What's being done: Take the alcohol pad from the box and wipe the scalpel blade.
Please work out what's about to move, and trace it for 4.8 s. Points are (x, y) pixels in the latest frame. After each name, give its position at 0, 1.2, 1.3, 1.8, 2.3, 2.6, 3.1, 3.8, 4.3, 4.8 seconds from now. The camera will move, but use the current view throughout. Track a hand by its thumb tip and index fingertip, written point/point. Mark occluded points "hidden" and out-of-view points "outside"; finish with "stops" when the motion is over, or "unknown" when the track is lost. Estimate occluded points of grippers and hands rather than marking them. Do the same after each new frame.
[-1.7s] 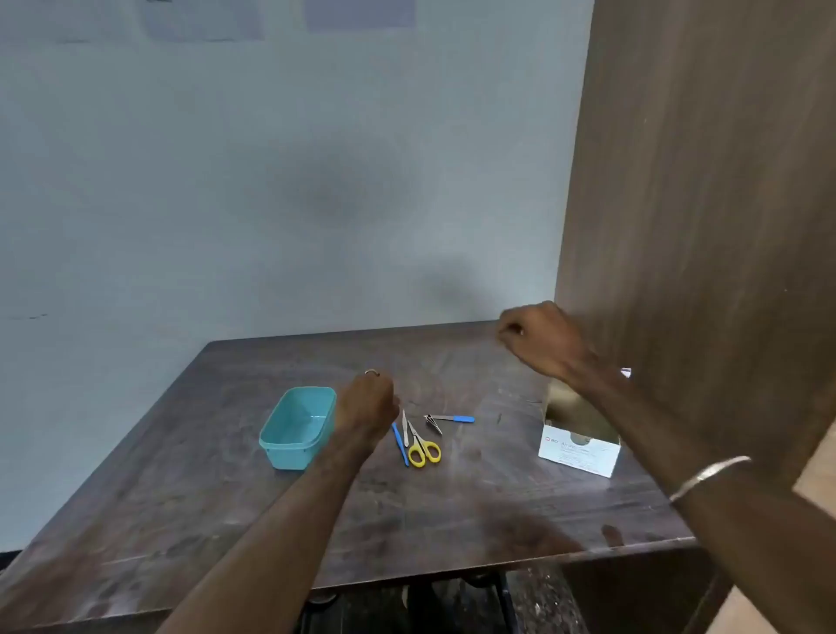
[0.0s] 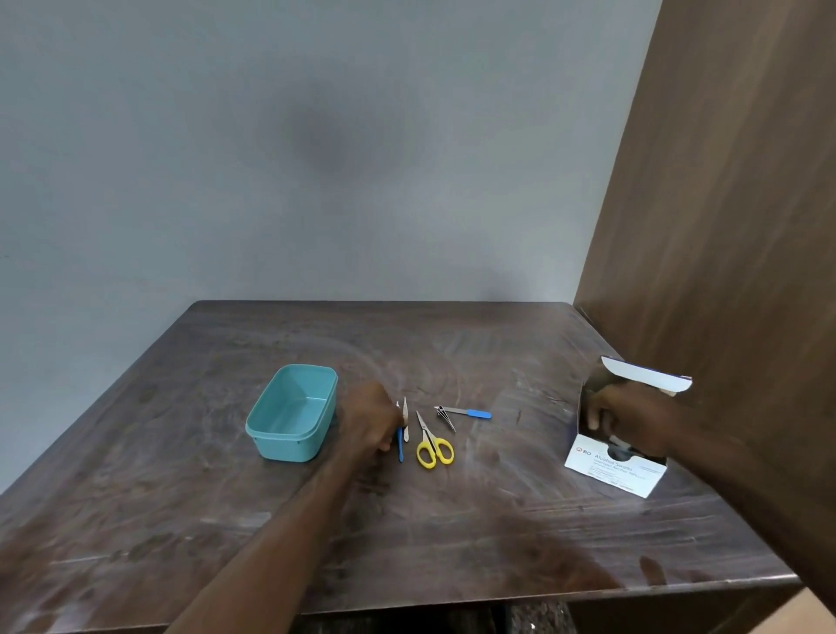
small white alcohol pad: hidden (526, 366) (521, 366) (481, 358) (425, 355) (426, 357) (424, 362) (427, 359) (442, 346) (437, 348)
flat metal blade with blue handle: (466, 412) (487, 414) (486, 413) (449, 348) (399, 355) (413, 362) (426, 359) (423, 364) (424, 361) (428, 359)
left hand: (405, 420)/(395, 433) (482, 411)/(487, 404) (480, 411)/(487, 402) (448, 351)/(451, 347) (399, 354)/(399, 344) (411, 372)/(412, 347) (420, 373)/(414, 347) (420, 372)/(410, 342) (421, 372)/(422, 352) (427, 370)/(432, 354)
right hand: (608, 420)/(594, 433) (528, 368)/(516, 363) (524, 367)/(512, 362) (479, 357)/(475, 352) (427, 355)/(428, 348) (428, 358)/(430, 352) (421, 362)/(433, 344) (428, 357)/(429, 356) (441, 344)/(435, 347) (436, 351)/(438, 347)

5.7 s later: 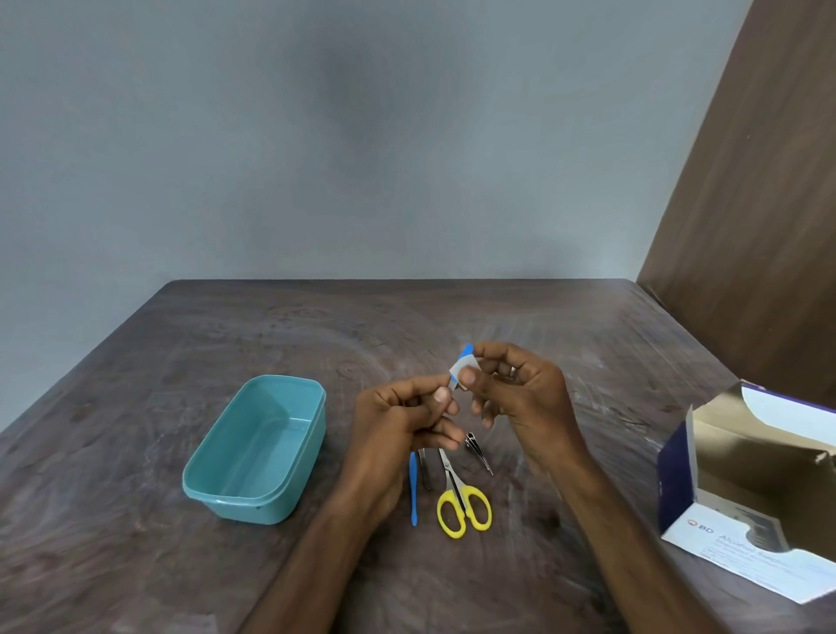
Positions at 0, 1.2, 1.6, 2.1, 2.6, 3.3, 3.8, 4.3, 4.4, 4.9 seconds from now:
small white alcohol pad: (464, 369) (449, 388) (464, 371) (468, 362) (470, 362) (470, 364) (481, 358) (459, 385) (465, 375) (465, 374)
flat metal blade with blue handle: (455, 379) (420, 369) (420, 387) (446, 404) (447, 396) (450, 393) (446, 388) (453, 395) stops
left hand: (446, 396)/(456, 381) (433, 375)/(396, 335) (423, 373)/(419, 360) (457, 392)/(462, 373) (446, 393)/(453, 376) (452, 396)/(460, 373) (452, 405)/(452, 384) (457, 412)/(463, 386) stops
right hand: (462, 374)/(465, 353) (449, 385)/(448, 395) (464, 375)/(460, 369) (466, 368)/(464, 366) (469, 365)/(463, 366) (467, 368)/(463, 372) (480, 361)/(477, 357) (456, 386)/(457, 382) (461, 379)/(463, 374) (462, 377)/(466, 372)

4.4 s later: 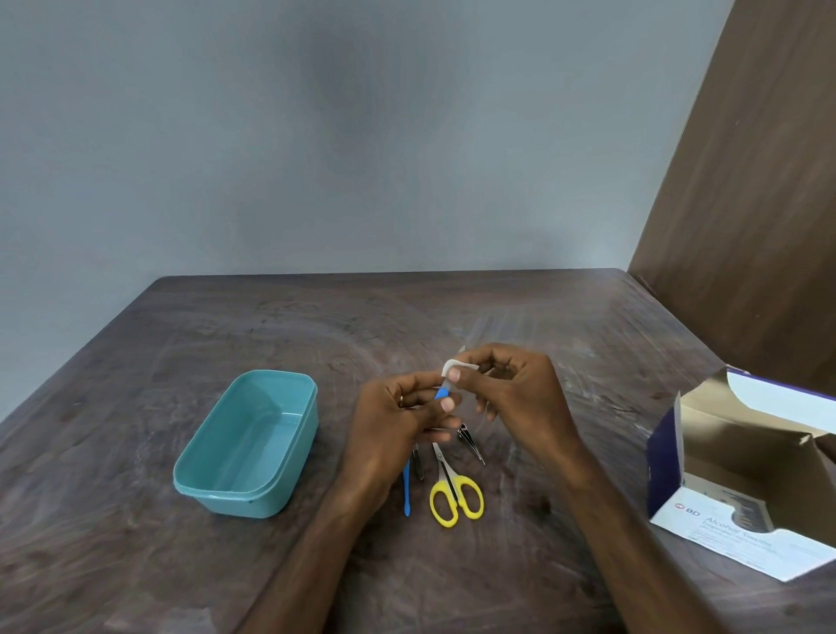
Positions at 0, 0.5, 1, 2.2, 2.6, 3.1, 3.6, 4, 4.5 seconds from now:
small white alcohol pad: (456, 366) (456, 365) (469, 350) (462, 357) (445, 381) (445, 394) (445, 381) (456, 375) (453, 379)
flat metal blade with blue handle: (445, 384) (446, 383) (446, 382) (450, 385) (436, 375) (428, 368) (421, 366) (420, 371) (427, 368)
left hand: (450, 402)/(455, 377) (453, 401)/(453, 375) (454, 397)/(448, 380) (447, 389)/(449, 379) (428, 392)/(435, 374) (430, 383)/(429, 377) (427, 369)/(426, 373) (415, 365)/(413, 367) (421, 369)/(426, 359)
right hand: (452, 370)/(454, 365) (452, 368)/(457, 363) (466, 355)/(469, 349) (461, 362)/(466, 354) (438, 387)/(445, 381) (440, 403)/(449, 394) (439, 388)/(441, 383) (447, 382)/(443, 375) (444, 388)/(456, 378)

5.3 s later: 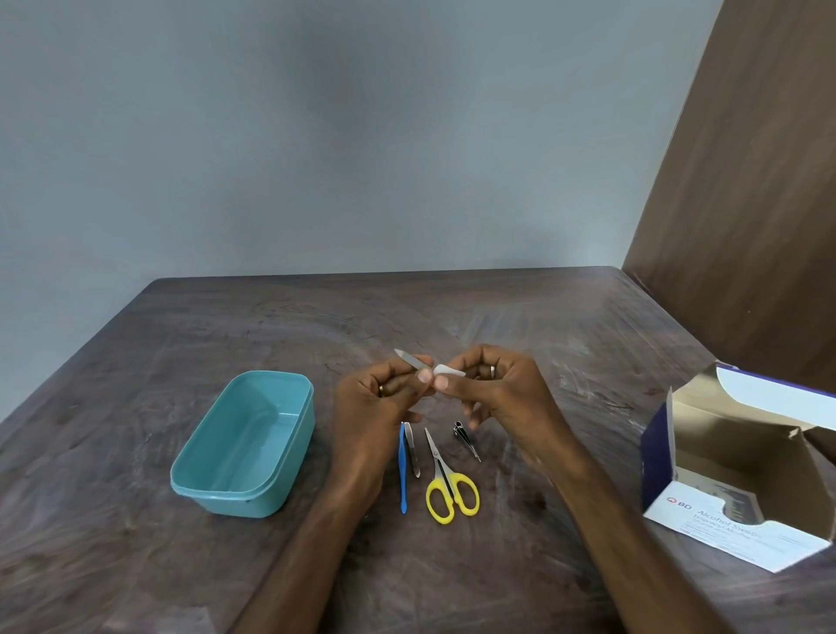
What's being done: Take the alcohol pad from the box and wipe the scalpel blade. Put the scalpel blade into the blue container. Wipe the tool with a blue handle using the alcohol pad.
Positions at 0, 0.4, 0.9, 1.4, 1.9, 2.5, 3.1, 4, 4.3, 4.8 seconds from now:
small white alcohol pad: (447, 371) (454, 369) (457, 369) (459, 383) (458, 383) (462, 379) (460, 375) (462, 371) (461, 370) (463, 362)
flat metal blade with blue handle: (423, 367) (423, 371) (393, 357) (335, 373) (271, 433) hidden hidden hidden hidden hidden
slim blue cuticle tool: (402, 465) (402, 465) (402, 465) (402, 465) (402, 465) (402, 465) (402, 465) (397, 467) (388, 466) (422, 381)
left hand: (427, 371)/(430, 359) (419, 366)/(421, 356) (386, 352)/(389, 344) (337, 339)/(339, 343) (278, 409)/(281, 408) (260, 424)/(281, 428) (377, 380)/(361, 387) (401, 437)/(385, 460) (393, 436)/(379, 455) (408, 374)/(417, 396)
right hand: (436, 381)/(449, 375) (445, 376)/(459, 374) (450, 375)/(461, 371) (454, 384)/(458, 381) (452, 385)/(455, 381) (455, 381)/(458, 377) (452, 378)/(453, 354) (454, 373)/(452, 359) (454, 373)/(452, 360) (459, 365)/(462, 360)

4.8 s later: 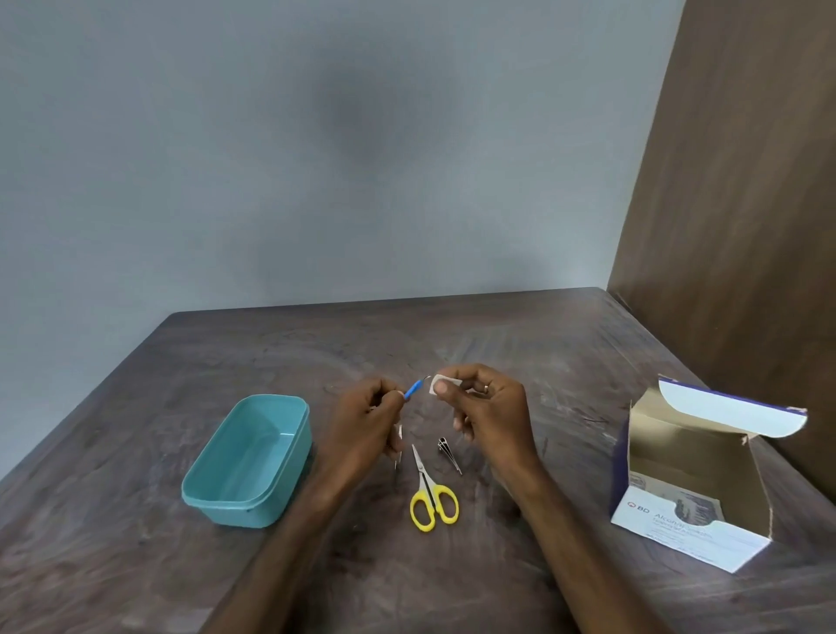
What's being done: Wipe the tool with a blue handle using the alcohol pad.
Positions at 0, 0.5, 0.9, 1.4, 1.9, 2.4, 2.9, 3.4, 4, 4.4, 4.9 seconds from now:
small white alcohol pad: (443, 382) (438, 385) (439, 392) (440, 391) (438, 385) (450, 373) (430, 385) (422, 385) (433, 376) (426, 379) (432, 384)
slim blue cuticle tool: (402, 400) (408, 404) (401, 414) (397, 416) (410, 404) (404, 407) (409, 419) (410, 420) (421, 409) stops
left hand: (393, 395)/(400, 414) (400, 401)/(407, 414) (400, 403)/(406, 411) (418, 405)/(408, 413) (410, 397)/(414, 421) (403, 390)/(417, 405) (419, 404)/(422, 397) (426, 412)/(405, 376) (423, 412)/(430, 418) (420, 407)/(422, 408) (430, 415)/(426, 405)
right hand: (438, 385)/(442, 381) (434, 385)/(432, 392) (432, 391)/(432, 412) (433, 390)/(429, 406) (432, 389)/(429, 393) (446, 375)/(446, 375) (424, 389)/(449, 389) (429, 384)/(424, 386) stops

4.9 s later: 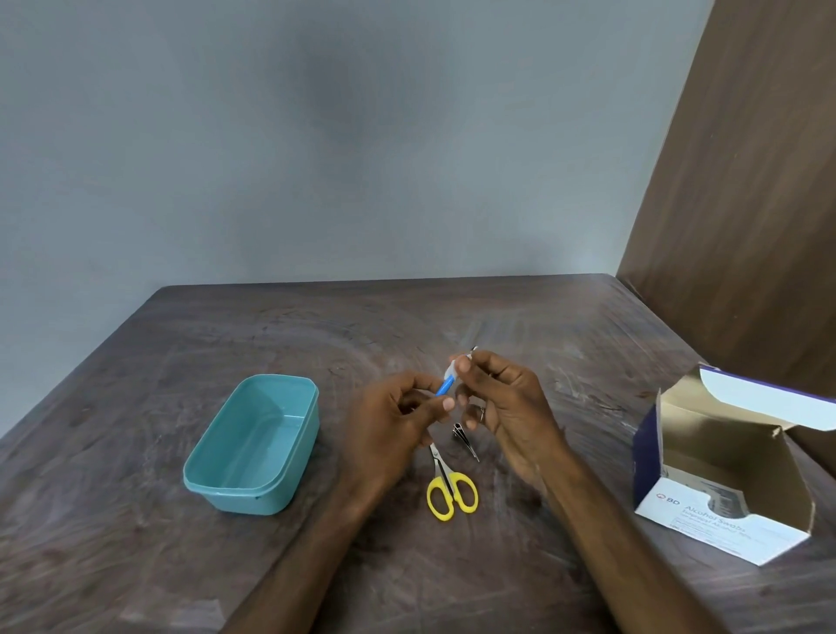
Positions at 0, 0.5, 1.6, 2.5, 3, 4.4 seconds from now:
small white alcohol pad: (453, 367) (467, 357) (425, 406) (427, 408) (429, 399) (447, 382)
slim blue cuticle tool: (443, 390) (453, 389) (434, 427) (429, 400) (410, 381) (412, 373)
left hand: (450, 400)/(447, 389) (451, 398)/(462, 403) (429, 373)/(437, 375) (408, 368)/(416, 357) (390, 349)/(382, 355) (391, 350)/(388, 356)
right hand: (459, 363)/(447, 367) (473, 353)/(461, 358) (418, 407)/(412, 414) (427, 400)/(425, 403) (431, 402)/(429, 399) (440, 391)/(443, 382)

